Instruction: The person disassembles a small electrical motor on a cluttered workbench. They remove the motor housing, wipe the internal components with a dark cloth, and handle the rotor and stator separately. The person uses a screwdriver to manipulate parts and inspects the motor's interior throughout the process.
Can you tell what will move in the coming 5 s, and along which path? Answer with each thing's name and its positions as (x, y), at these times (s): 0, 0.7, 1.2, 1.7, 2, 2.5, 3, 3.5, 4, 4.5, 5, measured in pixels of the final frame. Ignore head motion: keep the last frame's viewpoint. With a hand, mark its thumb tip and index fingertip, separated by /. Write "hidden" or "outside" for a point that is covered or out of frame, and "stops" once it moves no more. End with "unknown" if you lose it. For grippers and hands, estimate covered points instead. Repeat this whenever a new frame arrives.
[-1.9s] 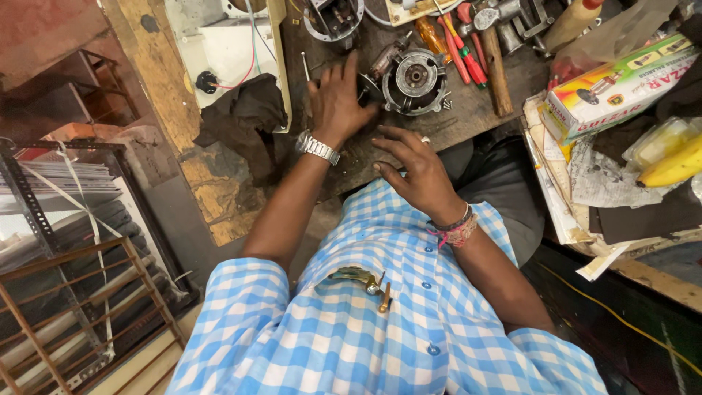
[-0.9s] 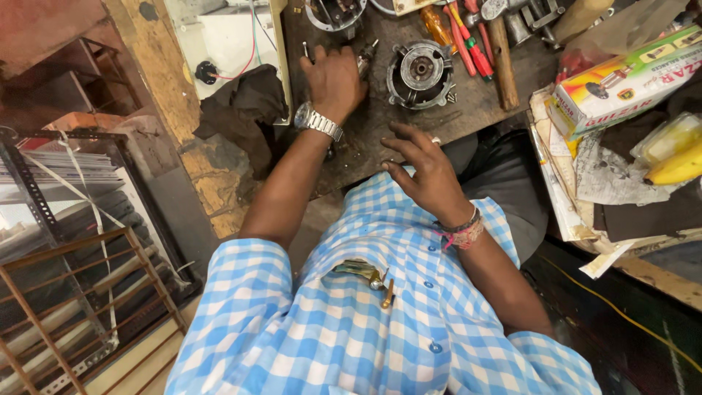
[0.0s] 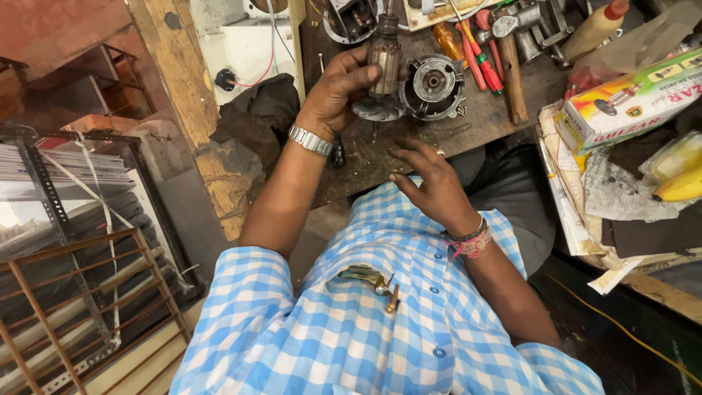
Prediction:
metal motor rotor with fan: (383, 69) (365, 62) (370, 70) (377, 70) (371, 71) (358, 67) (370, 79) (369, 76) (377, 69) (391, 72) (391, 72)
left hand: (376, 70)/(396, 53) (372, 80)/(348, 49) (388, 80)/(365, 55) (359, 64)/(393, 52) (352, 65)/(385, 52) (333, 51)/(383, 55) (349, 57)/(396, 72) (351, 55)/(389, 65) (385, 82)/(367, 66) (387, 71)/(375, 41) (424, 122)/(416, 57)
right hand: (391, 179)/(392, 151) (390, 180)/(389, 150) (390, 180)/(390, 150) (390, 182)/(390, 154) (390, 182)/(389, 154) (390, 184)/(388, 158) (388, 187)/(388, 163) (388, 186)/(387, 164) (388, 188)/(386, 165) (385, 187)/(383, 160) (490, 71)/(436, 42)

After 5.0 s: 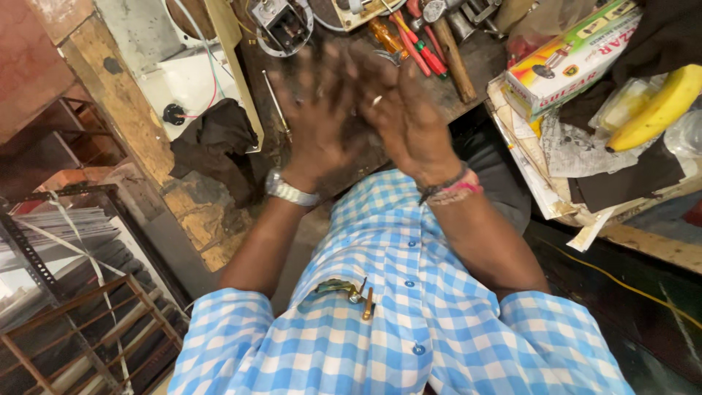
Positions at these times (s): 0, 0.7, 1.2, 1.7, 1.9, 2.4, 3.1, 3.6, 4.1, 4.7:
dark cloth rag: (216, 145) (216, 145) (216, 145) (216, 145) (216, 145) (296, 103) (257, 100) (336, 74) (289, 108) (338, 69)
left hand: (370, 125)/(347, 65) (314, 76)/(276, 38) (312, 93)/(259, 48) (230, 94)/(165, 75) (241, 134)/(192, 98) (291, 139)/(286, 107) (220, 88)/(225, 70) (277, 118)/(307, 112) (274, 114)/(288, 95) (278, 113)/(321, 107)
right hand: (411, 68)/(358, 49) (335, 136)/(336, 79) (317, 175)/(332, 144) (479, 84)/(423, 58) (384, 118)/(375, 92) (343, 112)/(314, 99) (286, 161)/(284, 95) (335, 80)/(326, 24) (299, 139)/(287, 117) (347, 94)/(323, 44)

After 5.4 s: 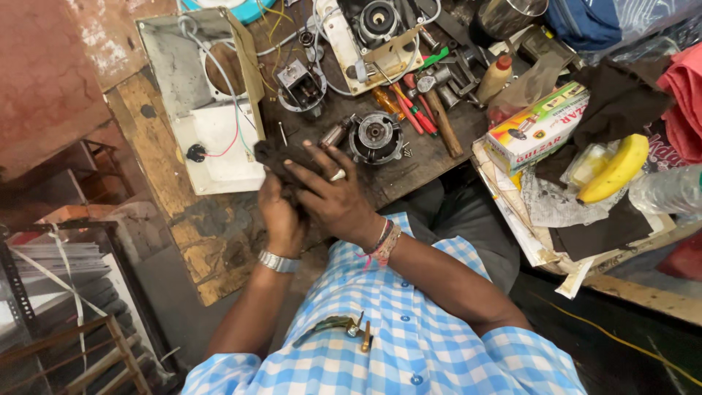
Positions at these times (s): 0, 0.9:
dark cloth rag: (287, 167) (266, 182)
left hand: (265, 169)/(282, 154) (245, 182)/(253, 173)
right hand: (304, 199)/(299, 191) (298, 212)/(294, 194)

